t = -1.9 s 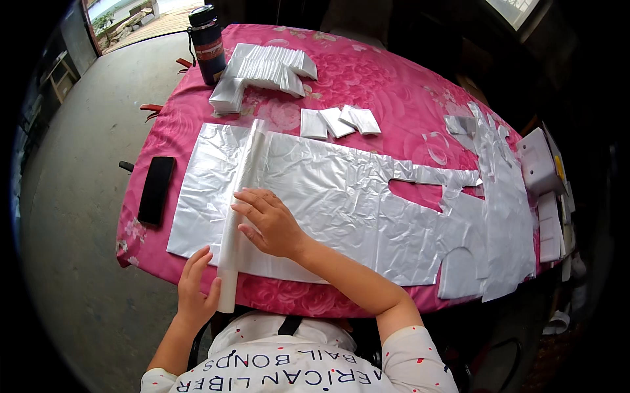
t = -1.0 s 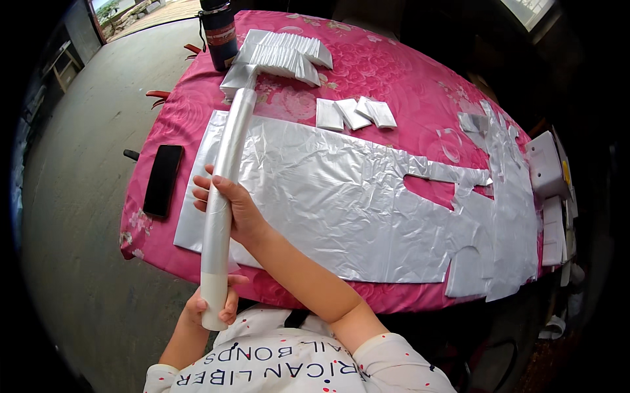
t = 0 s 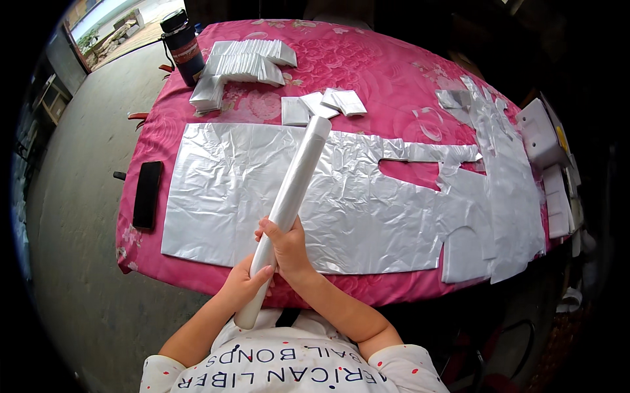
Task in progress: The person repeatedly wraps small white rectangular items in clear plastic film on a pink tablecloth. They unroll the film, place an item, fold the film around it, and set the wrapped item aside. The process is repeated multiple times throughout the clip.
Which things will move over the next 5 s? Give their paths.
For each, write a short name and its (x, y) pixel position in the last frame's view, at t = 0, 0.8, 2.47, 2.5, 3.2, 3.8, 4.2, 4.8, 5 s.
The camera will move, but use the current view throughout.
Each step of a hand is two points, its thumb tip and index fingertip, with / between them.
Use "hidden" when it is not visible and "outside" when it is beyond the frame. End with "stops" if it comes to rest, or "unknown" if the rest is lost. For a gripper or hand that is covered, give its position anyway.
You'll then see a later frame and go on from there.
white rolling tube: (281, 218) (275, 175) (262, 262) (262, 263) (264, 267) (249, 296) (273, 286) (298, 235) (283, 232)
translucent white plastic bag: (291, 192) (294, 160) (270, 252) (270, 252) (275, 254) (349, 213) (319, 206) (305, 193) (294, 199)
left hand: (272, 266)/(272, 267) (274, 196)/(254, 190) (244, 311)/(227, 299) (243, 311)/(226, 300) (246, 312)/(235, 299) (228, 330)/(230, 319) (234, 301)/(238, 275) (299, 304)/(307, 264) (301, 305)/(306, 265)
right hand: (263, 220)/(270, 214) (357, 194)/(357, 183) (306, 201)/(321, 206) (309, 198)/(322, 204) (325, 205)/(326, 207) (398, 158)/(397, 163) (358, 148)/(358, 152) (333, 134)/(334, 128) (306, 210)/(302, 183)

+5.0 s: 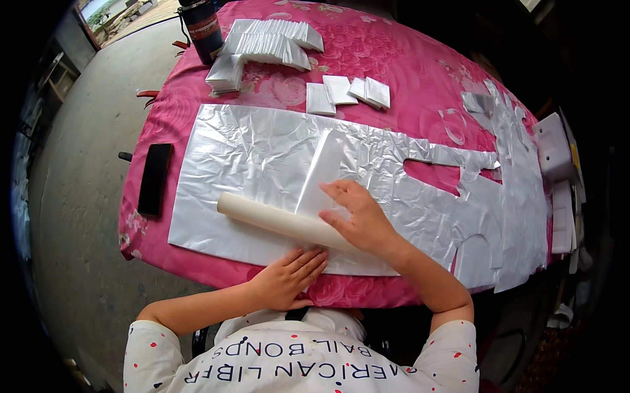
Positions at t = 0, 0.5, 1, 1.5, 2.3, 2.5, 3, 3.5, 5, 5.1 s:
white rolling tube: (305, 229) (409, 177) (313, 177) (325, 147) stops
translucent white plastic bag: (315, 192) (317, 197) (311, 216) (308, 214) (310, 238) (309, 205) (315, 200) (314, 219) (318, 216) (317, 211)
left hand: (313, 302)/(322, 262) (316, 302)/(325, 260) (311, 307)/(325, 275) (290, 303)/(301, 290) (296, 276)/(299, 213) (296, 242)/(286, 193) (307, 244)/(309, 208) (296, 255)/(315, 235) (335, 245)/(318, 189) (330, 246)/(313, 191)
right hand: (330, 207)/(328, 177) (407, 198)/(412, 170) (327, 189)/(313, 166) (327, 257)/(307, 243) (325, 239)/(319, 229) (324, 217)/(324, 223) (327, 222)/(328, 199) (330, 236)/(321, 226) (337, 234)/(345, 224) (337, 233)/(346, 221)

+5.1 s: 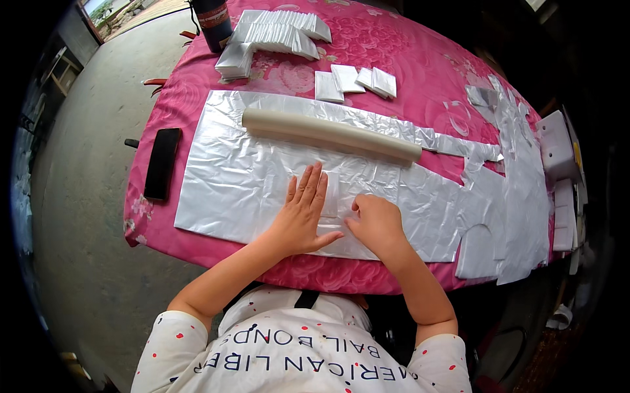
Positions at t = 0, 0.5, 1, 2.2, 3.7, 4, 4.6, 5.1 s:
white rolling tube: (333, 133) (333, 133) (333, 133) (352, 167) (415, 212) (428, 215) (414, 212) (413, 215)
translucent white plastic bag: (325, 195) (274, 232) (253, 278) hidden hidden hidden hidden hidden
thin plastic offcut: hidden hidden hidden (492, 219) (483, 222) (476, 220) (272, 183) (275, 193)
left hand: (336, 230)/(320, 175) (253, 287)/(260, 284) (249, 290)/(249, 283) (340, 261)/(345, 223) (398, 269)/(412, 234) (415, 258)/(422, 227) (221, 182)/(222, 175) (384, 223)/(389, 192)
right hand: (344, 218)/(352, 206) (248, 244)/(251, 206) (256, 285)/(255, 273) (383, 227)/(391, 207) (494, 234)/(496, 231) (462, 230)/(468, 230) (375, 287)/(398, 277) (377, 290)/(395, 285)

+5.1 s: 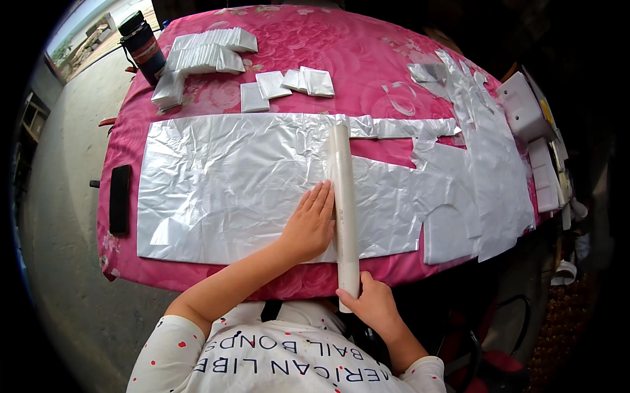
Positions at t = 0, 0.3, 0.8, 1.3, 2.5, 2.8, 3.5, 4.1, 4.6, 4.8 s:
white rolling tube: (345, 211) (350, 211) (345, 220) (345, 220) (333, 217) (236, 229) (154, 212) (181, 185) (260, 212) (259, 205)
translucent white plastic bag: (287, 185) (287, 185) (290, 184) (277, 182) (279, 195) (235, 198) (173, 181) (201, 148) (276, 189) (273, 181)
left hand: (331, 222)/(331, 190) (331, 224)/(327, 192) (330, 226)/(327, 193) (329, 225)/(328, 193) (313, 133)/(313, 132) (182, 170)/(189, 155) (180, 286)/(157, 264) (212, 289)/(213, 263) (245, 286)/(259, 275) (253, 258)/(254, 257)
right hand: (338, 291)/(359, 283) (341, 202)/(351, 217) (419, 120)/(413, 111) (281, 127)/(268, 91) (341, 238)/(337, 202) (233, 301)/(205, 269) (154, 220)/(144, 196) (167, 179)/(184, 158) (248, 207)/(256, 192) (237, 216)/(252, 199)

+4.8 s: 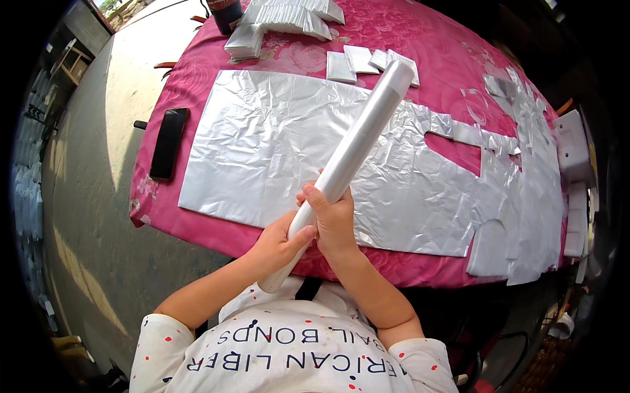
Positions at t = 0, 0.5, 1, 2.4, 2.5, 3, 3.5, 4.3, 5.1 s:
white rolling tube: (335, 177) (281, 231) (285, 229) (344, 202) (344, 202) (405, 172) (355, 193) (359, 122) (359, 122)
translucent white plastic bag: (349, 155) (305, 202) (307, 204) (352, 168) (352, 169) (341, 187) (336, 170) (335, 190) (342, 170)
left hand: (314, 231)/(310, 230) (255, 264)/(268, 282) (257, 269)/(269, 281) (324, 279)/(341, 231) (325, 280)/(341, 232) (331, 284)/(346, 238) (336, 280)/(346, 240) (307, 270)/(322, 261) (325, 207)/(321, 167)
right hand: (310, 184)/(324, 169) (392, 135)/(387, 134) (354, 151)/(354, 157) (386, 111)/(387, 111) (394, 105)/(397, 102) (408, 193)/(411, 164) (366, 207)/(355, 183) (352, 228)/(328, 210) (351, 187)/(350, 191)

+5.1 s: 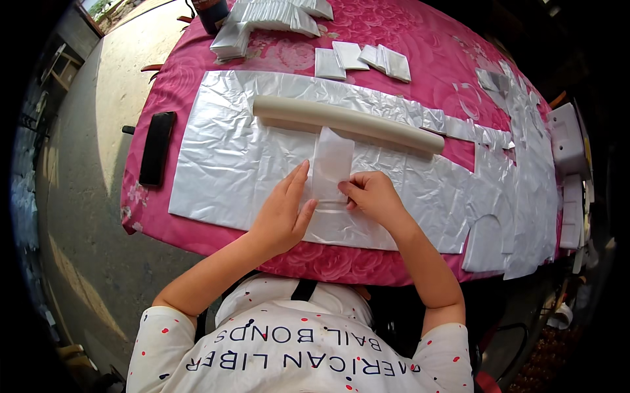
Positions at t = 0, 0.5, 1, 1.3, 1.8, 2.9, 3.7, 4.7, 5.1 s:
white rolling tube: (349, 121) (349, 121) (349, 121) (349, 121) (349, 121) (349, 121) (349, 121) (363, 139) (387, 173)
translucent white plastic bag: (333, 169) (333, 165) (335, 176) (329, 212) (331, 187) (333, 180) (260, 262) hidden hidden
left hand: (316, 209)/(312, 168) (324, 214)/(330, 179) (316, 207)/(331, 189) (304, 244)/(325, 221) (317, 198)/(304, 166) (331, 222)/(314, 167) (261, 272)/(260, 263) (327, 229)/(335, 193) (382, 234)/(397, 188)
right hand: (343, 186)/(342, 191) (343, 199)/(335, 169) (352, 192)/(338, 177) (344, 231)/(335, 221) (345, 191)/(347, 202) (338, 191)/(345, 167) (270, 262)/(271, 254) (402, 189)/(413, 162) (449, 217)/(462, 196)

